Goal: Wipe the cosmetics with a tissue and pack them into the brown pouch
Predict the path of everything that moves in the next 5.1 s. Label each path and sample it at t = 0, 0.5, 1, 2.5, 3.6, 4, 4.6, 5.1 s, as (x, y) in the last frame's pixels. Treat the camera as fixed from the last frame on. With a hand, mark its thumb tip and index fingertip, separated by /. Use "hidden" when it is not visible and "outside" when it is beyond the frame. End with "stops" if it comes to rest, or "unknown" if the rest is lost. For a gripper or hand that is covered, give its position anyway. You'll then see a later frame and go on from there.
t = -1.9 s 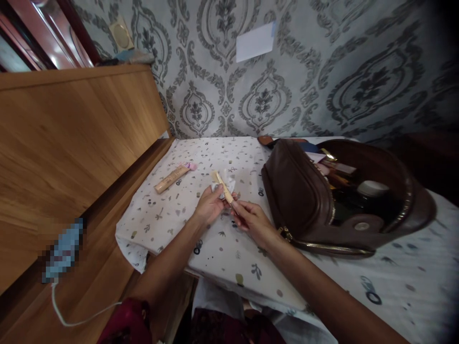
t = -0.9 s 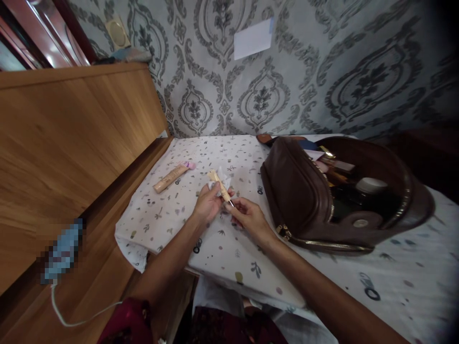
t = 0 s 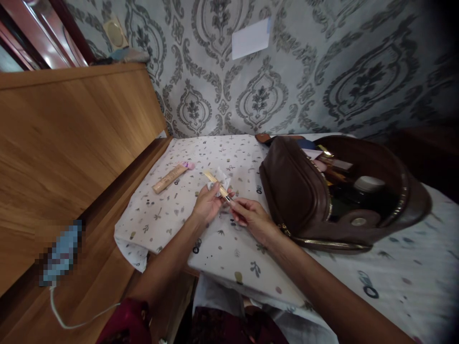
wooden-handled makeup brush: (222, 189) (221, 188) (221, 187) (222, 184) (217, 211) (216, 214) (223, 205) (221, 209)
crumpled white tissue: (222, 183) (222, 184) (223, 183) (227, 187) (213, 214) (210, 206) (205, 191) (206, 205)
left hand: (223, 179)/(219, 185) (222, 179)/(219, 185) (224, 181)/(220, 187) (229, 188)/(227, 191) (218, 224)/(214, 219) (215, 216)/(217, 210) (214, 195)/(213, 192) (216, 191)/(206, 201)
right hand: (228, 202)/(231, 210) (228, 203)/(229, 207) (228, 203)/(229, 208) (227, 200)/(223, 208) (224, 209)/(219, 206) (221, 211)/(219, 215) (223, 208)/(228, 214) (223, 212)/(227, 221)

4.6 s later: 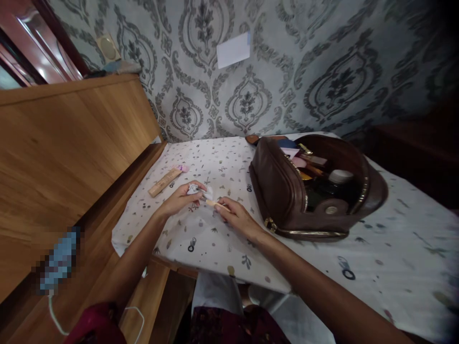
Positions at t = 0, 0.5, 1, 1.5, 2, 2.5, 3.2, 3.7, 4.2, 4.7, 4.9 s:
wooden-handled makeup brush: (214, 204) (211, 207) (209, 205) (300, 130) (311, 143) (307, 151) (319, 146) (323, 147) (317, 156) stops
crumpled white tissue: (196, 191) (199, 205) (192, 203) (204, 196) (199, 198) (199, 198) (202, 201) (204, 203) (208, 206) stops
left hand: (204, 194)/(205, 191) (207, 191)/(199, 201) (204, 193)/(201, 196) (212, 184)/(214, 188) (204, 190)/(206, 192) (205, 192)/(206, 194) (207, 191)/(209, 196) (211, 192)/(211, 198) stops
right hand: (213, 206)/(219, 212) (214, 210)/(219, 218) (216, 211)/(212, 207) (328, 125)/(308, 140) (312, 148)/(317, 139) (317, 154)/(316, 157) (338, 116)/(326, 116) (341, 153)/(329, 152) (343, 169)/(318, 161) (347, 158)/(325, 147) (351, 161)/(330, 156)

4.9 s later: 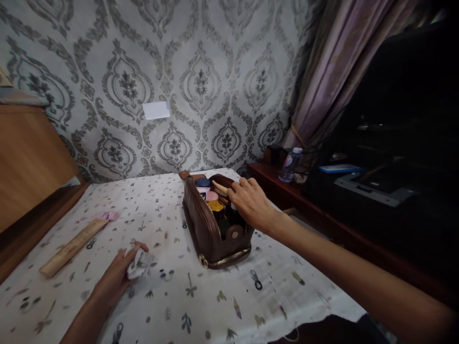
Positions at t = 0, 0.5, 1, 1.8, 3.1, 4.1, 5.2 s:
crumpled white tissue: (137, 264) (138, 261) (132, 259) hidden (137, 234) (131, 262) (147, 250)
pink and white cosmetic tube: (109, 216) (109, 216) (109, 216) hidden (154, 236) (156, 264) (161, 250)
left hand: (143, 243)/(144, 250) (143, 243)/(145, 251) (136, 240)/(140, 250) (113, 219)/(118, 214) (131, 220)/(142, 215) (150, 238)/(145, 249) (155, 238)/(155, 243)
right hand: (234, 195)/(225, 192) (233, 192)/(231, 194) (168, 283)/(165, 296) (153, 262)/(143, 263) (148, 249)/(152, 254) (142, 276)/(155, 292) (152, 243)/(152, 271)

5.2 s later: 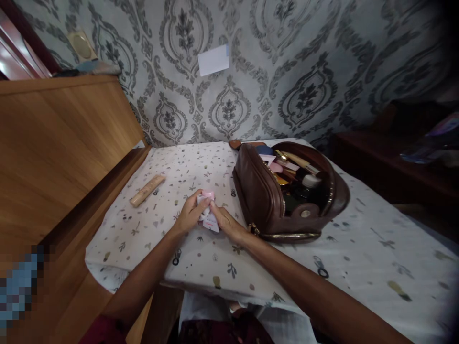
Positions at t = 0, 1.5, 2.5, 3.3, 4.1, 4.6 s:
crumpled white tissue: (202, 206) (203, 205) (189, 193) (209, 201) (198, 196) (187, 193)
pink and white cosmetic tube: (209, 211) (208, 213) (200, 212) (206, 194) (206, 192) (203, 196)
left hand: (210, 198)/(208, 203) (211, 199)/(210, 208) (189, 188)/(190, 187) (212, 204)/(212, 191) (203, 198)/(208, 199) (188, 190)/(192, 191)
right hand: (208, 201)/(205, 224) (212, 198)/(213, 193) (202, 215)/(201, 210) (211, 203)/(212, 197) (210, 203)/(208, 196) (207, 206)/(205, 199)

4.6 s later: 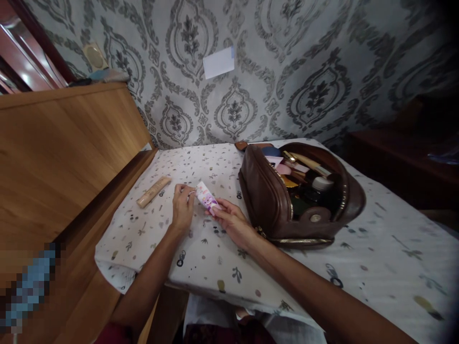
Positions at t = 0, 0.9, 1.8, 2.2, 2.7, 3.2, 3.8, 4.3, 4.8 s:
crumpled white tissue: (191, 195) (205, 203) (204, 207) (206, 202) (190, 194) (206, 201) (206, 202) (204, 203) (196, 197)
pink and white cosmetic tube: (207, 198) (209, 199) (212, 206) (212, 196) (207, 197) (211, 195) (212, 201) (209, 202) (207, 207)
left hand: (193, 191)/(197, 192) (207, 200)/(213, 199) (205, 199)/(211, 198) (213, 205)/(220, 203) (193, 191)/(197, 188) (209, 202)/(215, 197) (209, 201)/(216, 199) (207, 201)/(214, 196) (199, 195)/(202, 194)

